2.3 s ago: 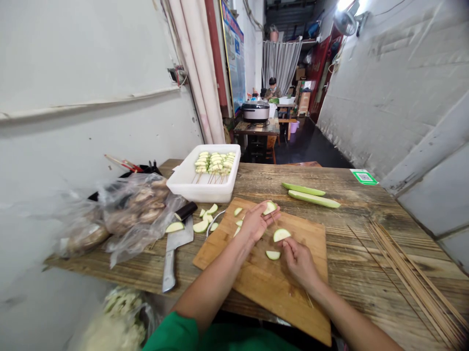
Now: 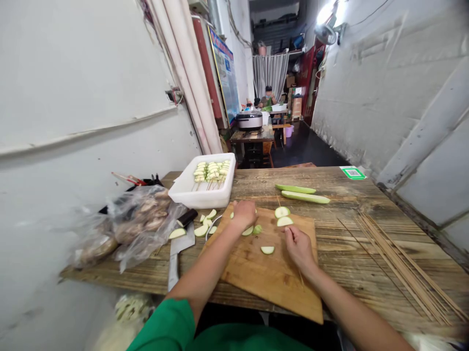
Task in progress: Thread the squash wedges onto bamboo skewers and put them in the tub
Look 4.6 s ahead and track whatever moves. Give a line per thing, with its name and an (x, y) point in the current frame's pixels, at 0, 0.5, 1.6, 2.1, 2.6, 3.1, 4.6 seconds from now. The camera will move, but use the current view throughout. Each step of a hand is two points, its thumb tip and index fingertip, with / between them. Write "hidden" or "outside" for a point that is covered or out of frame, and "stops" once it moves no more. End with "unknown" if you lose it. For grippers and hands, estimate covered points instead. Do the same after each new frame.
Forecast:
bamboo skewer with squash wedge: (285, 223) (284, 224) (274, 232) stops
pale green squash wedge: (282, 212) (280, 213) (267, 221) stops
pale green squash wedge: hidden hidden (253, 200) (254, 202) (254, 201) (257, 201) (263, 205)
left hand: (259, 215)/(255, 208) (251, 218)/(246, 212) (252, 197)/(255, 197) (253, 199)/(256, 197) (253, 198)/(256, 196) (256, 199)/(258, 198) (262, 200)/(265, 201)
right hand: (287, 228)/(281, 231) (285, 230)/(279, 232) (277, 237)/(273, 243) stops

